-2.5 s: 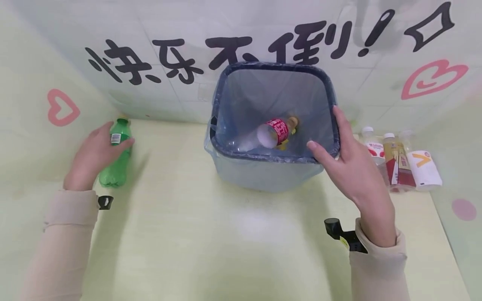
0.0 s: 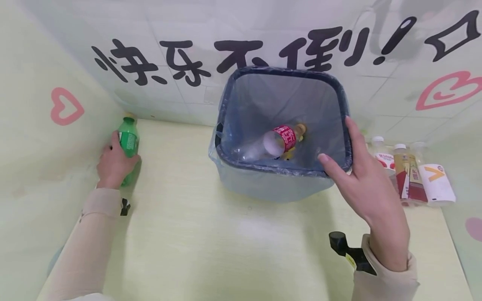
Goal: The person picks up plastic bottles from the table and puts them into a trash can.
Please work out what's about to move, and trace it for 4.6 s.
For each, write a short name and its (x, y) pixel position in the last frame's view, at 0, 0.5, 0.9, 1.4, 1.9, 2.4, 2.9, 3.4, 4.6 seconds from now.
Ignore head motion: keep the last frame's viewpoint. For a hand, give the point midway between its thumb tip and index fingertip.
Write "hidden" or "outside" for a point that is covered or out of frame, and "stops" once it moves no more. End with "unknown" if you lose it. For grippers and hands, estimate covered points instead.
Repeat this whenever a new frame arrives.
green plastic soda bottle: (128, 149) (130, 148) (129, 146) (121, 145) (123, 137) (126, 123) (128, 88) (159, 70) (243, 34)
left hand: (120, 143) (122, 139) (122, 137) (114, 136) (114, 128) (118, 116) (120, 83) (152, 64) (234, 25)

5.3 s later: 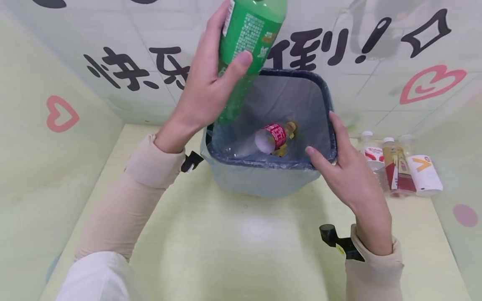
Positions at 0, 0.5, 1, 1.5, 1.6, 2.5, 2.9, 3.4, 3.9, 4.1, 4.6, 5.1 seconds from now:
green plastic soda bottle: (249, 43) (252, 53) (242, 134) stops
left hand: (235, 28) (241, 50) (241, 59) (245, 67) (245, 70) (246, 92) (241, 101) (239, 112) (242, 112) (245, 111) (245, 116) (245, 115)

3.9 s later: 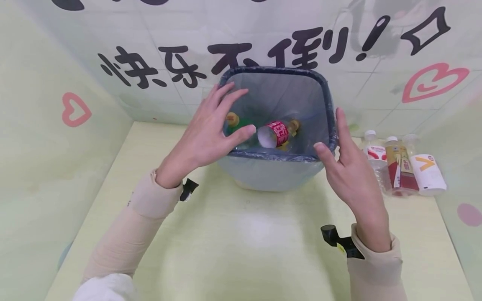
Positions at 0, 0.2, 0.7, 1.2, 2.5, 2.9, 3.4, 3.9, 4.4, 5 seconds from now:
left hand: (244, 107) (247, 106) (247, 111) (247, 110) (239, 104) (233, 105) (229, 109) (223, 107) stops
right hand: (320, 125) (322, 127) (325, 130) (336, 130) (372, 138) (374, 142) (368, 145) (364, 148) (359, 154) (357, 161)

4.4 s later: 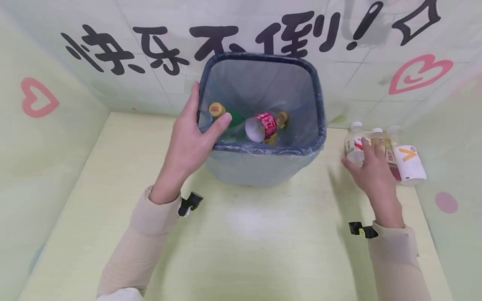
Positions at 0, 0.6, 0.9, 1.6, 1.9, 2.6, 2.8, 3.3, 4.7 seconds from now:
clear water bottle with red and white label: (357, 150) (357, 150) (351, 150) (345, 152) (346, 153) (347, 155) (348, 155) (349, 148) (390, 80)
right hand: (347, 148) (344, 154) (350, 151) (342, 137) (342, 146) (342, 152) (345, 149) (349, 136) (403, 64)

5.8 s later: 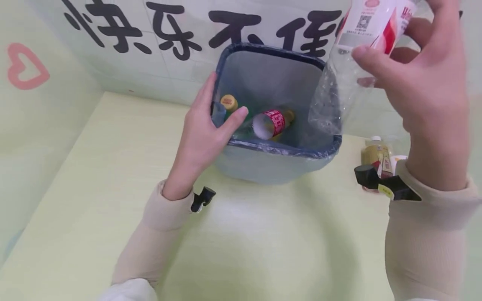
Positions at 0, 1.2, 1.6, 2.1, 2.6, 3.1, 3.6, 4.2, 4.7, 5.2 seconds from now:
clear water bottle with red and white label: (357, 50) (292, 138) stops
right hand: (376, 21) (334, 84) (347, 81) (362, 86) (370, 98) (382, 109) (396, 117) (402, 127) (398, 135) (391, 144)

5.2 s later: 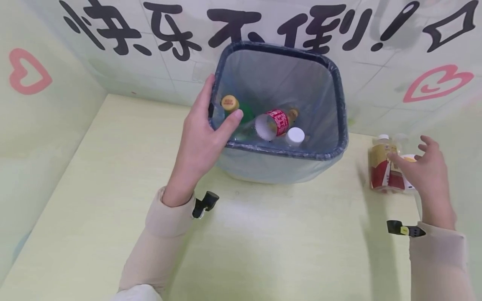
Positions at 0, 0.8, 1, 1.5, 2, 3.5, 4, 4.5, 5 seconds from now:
tea bottle with gold and red label: (386, 165) (386, 165) (386, 165) (384, 162) (383, 162) (393, 160) (401, 141) (411, 139) (433, 130)
right hand: (400, 144) (391, 152) (388, 155) (381, 158) (377, 157) (391, 147) (404, 129) (409, 122) (430, 112)

